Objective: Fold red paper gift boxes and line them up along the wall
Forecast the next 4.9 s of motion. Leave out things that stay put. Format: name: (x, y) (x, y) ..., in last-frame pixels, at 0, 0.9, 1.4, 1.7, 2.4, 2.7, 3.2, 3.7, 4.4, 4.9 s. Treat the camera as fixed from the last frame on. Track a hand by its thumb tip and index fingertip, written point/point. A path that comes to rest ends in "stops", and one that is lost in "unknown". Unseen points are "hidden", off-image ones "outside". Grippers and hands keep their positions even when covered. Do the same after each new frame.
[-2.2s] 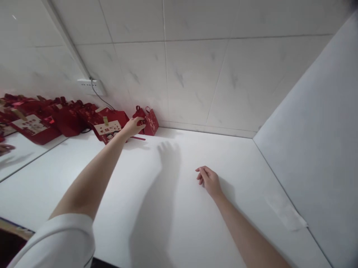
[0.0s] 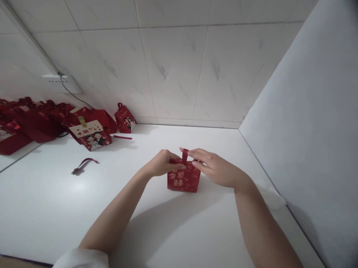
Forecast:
red gift box with gold characters and ribbon loop: (184, 177) (182, 175) (181, 180) (179, 181) (179, 180) (178, 183) (177, 186) (176, 187) (168, 185) (177, 183)
left hand: (184, 166)/(174, 171) (179, 165)/(181, 167) (178, 168)/(179, 172) (175, 169)/(176, 173) (174, 168)/(178, 168) (179, 160)/(175, 166) (176, 150)/(167, 163) (176, 155)/(174, 163) (169, 152)/(167, 161) (174, 153)/(173, 160)
right hand: (196, 162)/(182, 153) (189, 164)/(188, 167) (189, 167)/(187, 173) (191, 169)/(187, 173) (189, 166)/(190, 171) (188, 156)/(189, 154) (188, 156)/(180, 154) (186, 157)/(180, 156) (186, 162)/(173, 153) (190, 158)/(181, 152)

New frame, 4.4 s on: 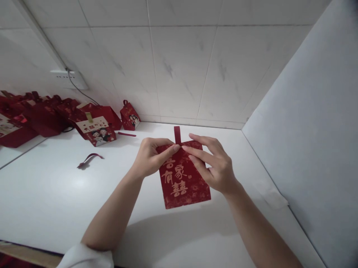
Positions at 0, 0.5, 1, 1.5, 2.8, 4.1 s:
red gift box with gold characters and ribbon loop: (184, 176) (190, 175) (191, 175) (190, 173) (189, 175) (191, 180)
left hand: (179, 147)/(176, 156) (183, 148)/(181, 155) (188, 162)/(185, 163) (187, 161)/(184, 164) (183, 166)/(186, 167) (188, 164)/(186, 170)
right hand: (195, 157)/(184, 148) (199, 154)/(192, 147) (197, 159)/(195, 160) (198, 161)/(197, 162) (194, 164)/(194, 167) (188, 160)/(194, 165)

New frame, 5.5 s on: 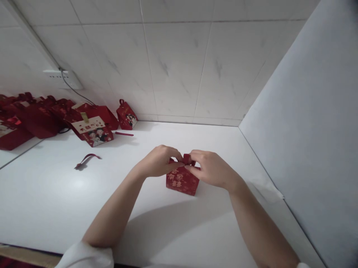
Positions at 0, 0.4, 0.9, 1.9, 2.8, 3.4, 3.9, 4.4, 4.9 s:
red gift box with gold characters and ribbon loop: (183, 179) (183, 180) (180, 171) (187, 171) (188, 149) (183, 145) (183, 150) (181, 147) (180, 148)
left hand: (180, 164)/(183, 165) (181, 165)/(180, 168) (176, 147)/(183, 139) (184, 160)/(187, 161) (173, 147)/(174, 151) (174, 150)/(174, 151) (172, 151)/(175, 153) (170, 150)/(172, 146) (169, 150)/(173, 150)
right hand: (190, 165)/(190, 170) (187, 165)/(188, 169) (191, 153)/(189, 151) (192, 155)/(189, 142) (198, 146)/(198, 143) (194, 150)/(192, 151) (195, 153)/(191, 156) (192, 152)/(188, 146) (193, 151)/(187, 147)

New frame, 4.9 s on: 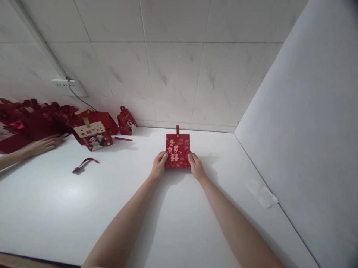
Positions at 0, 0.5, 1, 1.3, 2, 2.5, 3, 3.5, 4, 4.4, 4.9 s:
right hand: (190, 155)/(185, 151) (190, 156)/(185, 150) (183, 161)/(182, 156) (185, 159)/(186, 150) (183, 161)/(188, 149) (184, 161)/(188, 149) (185, 161)/(188, 149) (185, 161)/(188, 149) (185, 161)/(189, 148) (184, 160)/(190, 146) (185, 161)/(193, 146)

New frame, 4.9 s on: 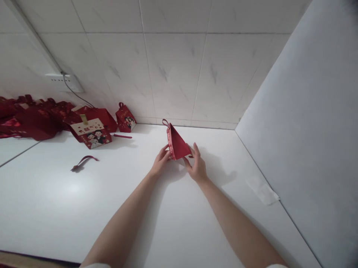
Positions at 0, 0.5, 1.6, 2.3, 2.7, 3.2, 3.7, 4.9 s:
red gift box with gold characters and ribbon loop: (177, 144) (178, 150) (179, 147) (185, 148) (178, 151) (179, 148) (185, 149) (176, 147)
left hand: (169, 151)/(171, 145) (172, 154)/(176, 150) (179, 163)/(168, 142) (183, 169)/(173, 144) (172, 157)/(172, 145) (176, 159)/(171, 144) (182, 168)/(173, 144) (170, 152)/(168, 144)
right hand: (185, 159)/(194, 144) (184, 161)/(184, 145) (186, 159)/(186, 163) (189, 159)/(189, 166) (189, 158)/(188, 164) (190, 157)/(188, 158) (190, 158)/(189, 159) (185, 162)/(186, 167)

